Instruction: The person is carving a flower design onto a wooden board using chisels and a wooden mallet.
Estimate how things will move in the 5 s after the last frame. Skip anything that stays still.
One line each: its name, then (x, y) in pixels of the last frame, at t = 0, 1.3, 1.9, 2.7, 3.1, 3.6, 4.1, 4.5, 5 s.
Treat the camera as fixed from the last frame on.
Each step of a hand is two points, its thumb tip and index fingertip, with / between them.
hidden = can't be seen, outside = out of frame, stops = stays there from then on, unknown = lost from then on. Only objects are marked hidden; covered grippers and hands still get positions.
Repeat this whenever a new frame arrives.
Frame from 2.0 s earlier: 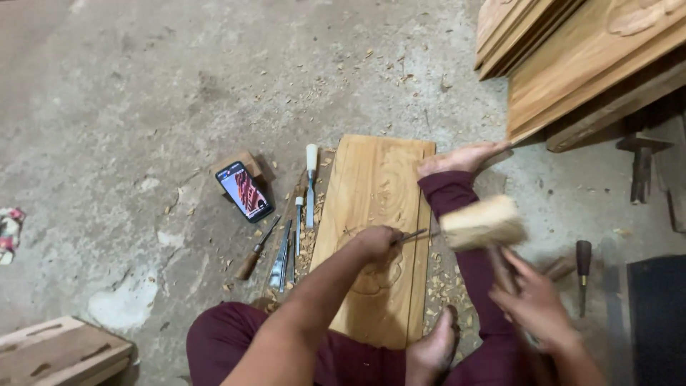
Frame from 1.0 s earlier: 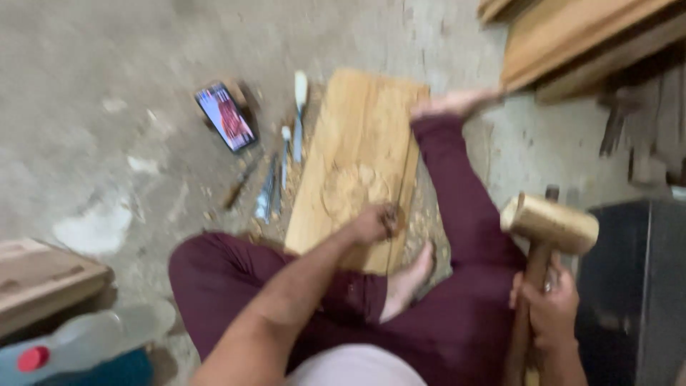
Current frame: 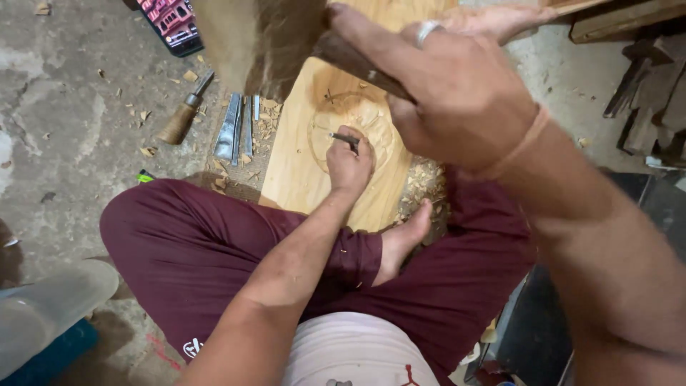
wooden mallet: (316, 45) (313, 122) (244, 91) (253, 97) (312, 86) (340, 105) (298, 84) (293, 90) (366, 85)
thin dark metal carving chisel: (345, 138) (351, 149) (351, 145) (346, 139) (347, 138) (362, 145) (348, 138) (344, 133) (351, 127)
left hand: (365, 138)/(360, 139) (358, 147)/(354, 148) (374, 145)/(364, 147) (375, 140)/(364, 147) (373, 143)/(362, 143) (376, 151)/(364, 154) (373, 145)/(364, 141) (374, 140)/(366, 145) (365, 132)/(355, 131)
right hand: (397, 80)/(349, 15) (341, 130)/(310, 118) (337, 116)/(248, 74) (343, 139)/(273, 94) (376, 116)/(324, 85) (378, 119)/(343, 104) (361, 98)/(296, 77) (358, 113)/(301, 94) (405, 137)/(384, 78)

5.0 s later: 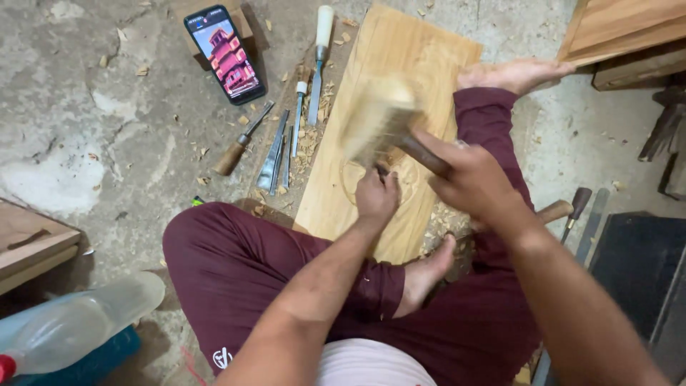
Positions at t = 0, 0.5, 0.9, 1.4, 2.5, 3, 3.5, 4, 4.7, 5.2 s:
wooden mallet: (399, 134) (479, 282) (472, 289) (494, 161) hidden (394, 126) (383, 110) (378, 119) (380, 139) (400, 131)
thin dark metal carving chisel: (382, 170) (404, 201) (353, 166) (372, 175) (373, 169) (378, 184) (372, 175) (374, 184) (374, 194) (366, 188)
left hand: (394, 175)/(385, 174) (404, 224)/(405, 218) (366, 182)/(363, 180) (380, 191)/(377, 184) (377, 186)/(374, 183) (377, 189)/(376, 183) (374, 191)/(372, 188) (376, 195)/(373, 191) (378, 198)/(371, 196) (374, 202)/(367, 201)
right hand: (431, 178)/(414, 128) (469, 335)/(488, 288) (463, 340)/(482, 293) (466, 203)/(490, 157) (412, 108)/(424, 102) (431, 129)/(430, 108) (429, 136)/(418, 118) (420, 136)/(421, 127) (411, 143)/(411, 128) (423, 178)/(422, 156)

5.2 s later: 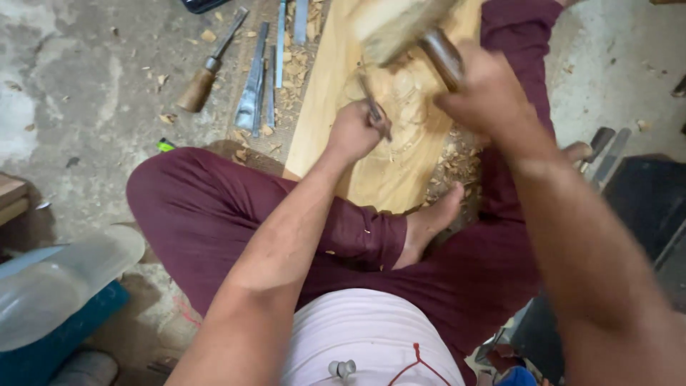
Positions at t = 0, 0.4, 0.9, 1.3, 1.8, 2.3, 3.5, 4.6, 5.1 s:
wooden mallet: (426, 34) (480, 154) (332, 227) (314, 221) (276, 275) (310, 218) (306, 243) (466, 254) (473, 247)
thin dark metal carving chisel: (376, 113) (319, 146) (331, 150) (340, 154) (336, 152) (340, 146) (342, 152) (397, 172) (409, 169)
left hand: (385, 130)/(377, 129) (338, 132)/(326, 138) (332, 136)/(330, 136) (352, 135)/(345, 144) (353, 132)/(346, 143) (355, 130)/(346, 139) (358, 133)/(348, 140) (400, 159)/(401, 158) (411, 157)/(412, 150)
right hand: (450, 102)/(451, 72) (465, 206)/(473, 181) (400, 263)/(367, 226) (367, 253)/(324, 227) (347, 283)/(304, 262) (351, 255)/(318, 228) (360, 272)/(331, 242) (489, 281)/(489, 247) (496, 226)/(495, 211)

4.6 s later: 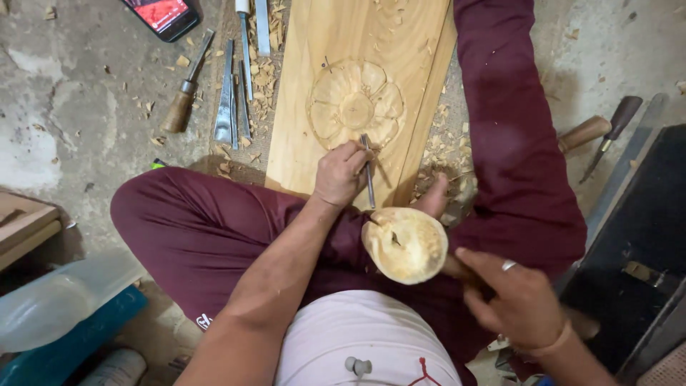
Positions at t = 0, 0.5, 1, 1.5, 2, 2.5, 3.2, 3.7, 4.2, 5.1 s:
wooden mallet: (437, 257) (454, 245) (437, 228) (521, 239) (640, 235) (490, 164) (577, 137) (598, 113) (598, 123) (603, 110)
thin dark metal carving chisel: (368, 172) (381, 167) (378, 163) (378, 89) (435, 126) (424, 127) (402, 110) (429, 151) (296, 117) (249, 90)
left hand: (371, 157)/(370, 156) (382, 154)/(381, 147) (382, 153)/(375, 149) (374, 102)/(380, 94) (414, 128)/(410, 127) (415, 131)/(412, 122) (394, 119)/(395, 114) (410, 164)/(406, 152) (290, 137)/(287, 132) (258, 113)/(255, 115)
right hand: (466, 286)/(460, 249) (479, 223)/(474, 207) (473, 213)/(468, 205) (494, 275)/(508, 251) (566, 247)/(630, 229) (468, 216)/(516, 191) (526, 187)/(580, 149) (594, 142)/(597, 112) (589, 155)/(609, 113) (415, 385)/(436, 355)

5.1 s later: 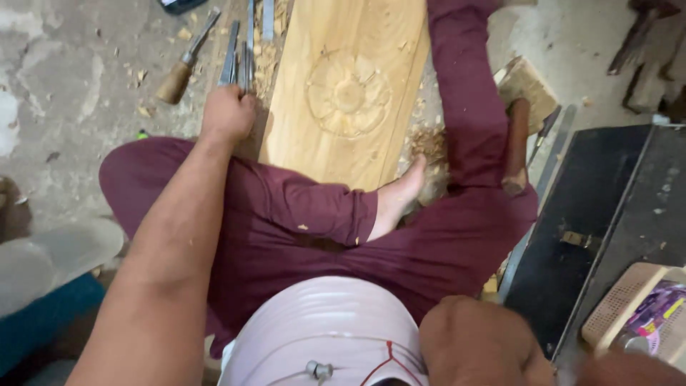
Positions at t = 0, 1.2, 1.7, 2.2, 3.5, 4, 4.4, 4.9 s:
thin dark metal carving chisel: (244, 75) (275, 73) (283, 69) (279, 64) (276, 66) (274, 65) (274, 67) (299, 34)
left hand: (251, 96)/(245, 101) (275, 91)/(270, 93) (281, 90)/(275, 91) (273, 89)/(269, 92) (271, 88)/(265, 89) (271, 88)/(264, 90) (281, 89)/(268, 91) (319, 51)/(313, 46)
right hand: (407, 330)/(423, 302) (440, 375)/(445, 365) (424, 226)/(429, 212) (466, 258)/(473, 248) (391, 102)/(373, 85) (415, 283)/(381, 232) (462, 147)/(502, 77) (504, 120)/(504, 122)

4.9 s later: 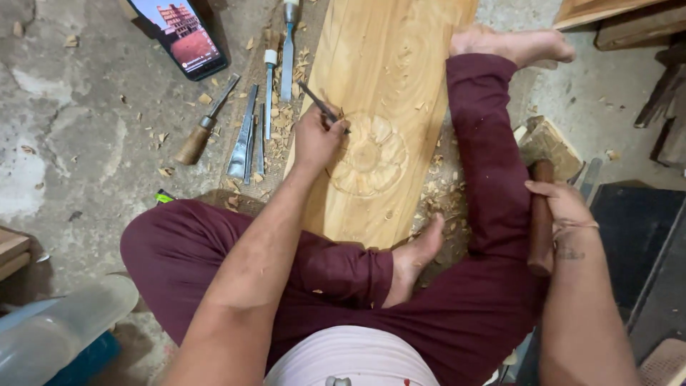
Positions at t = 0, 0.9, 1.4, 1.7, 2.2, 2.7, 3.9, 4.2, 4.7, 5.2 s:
wooden mallet: (543, 174) (324, 41) (281, 33) (316, 39) (322, 53) (467, 55) (446, 79) (515, 118) (536, 207) (576, 178)
thin dark metal carving chisel: (323, 107) (330, 114) (328, 111) (329, 116) (333, 121) (388, 104) (388, 123) (388, 124) (438, 142) (442, 151)
left hand: (342, 122)/(336, 118) (344, 126)/(340, 126) (347, 131)/(341, 129) (347, 132)/(341, 132) (351, 136)/(344, 135) (383, 119)/(385, 116) (380, 138)/(384, 130) (386, 138)/(391, 129) (414, 155)/(419, 153) (414, 160)/(417, 160)
right hand: (530, 183)/(530, 182) (388, 64)/(366, 35) (364, 49)/(352, 22) (374, 59)/(346, 31) (366, 67)/(338, 29) (457, 116)/(475, 44) (466, 133)/(463, 76) (488, 177)/(500, 144) (498, 255)/(536, 216) (529, 227)/(538, 216)

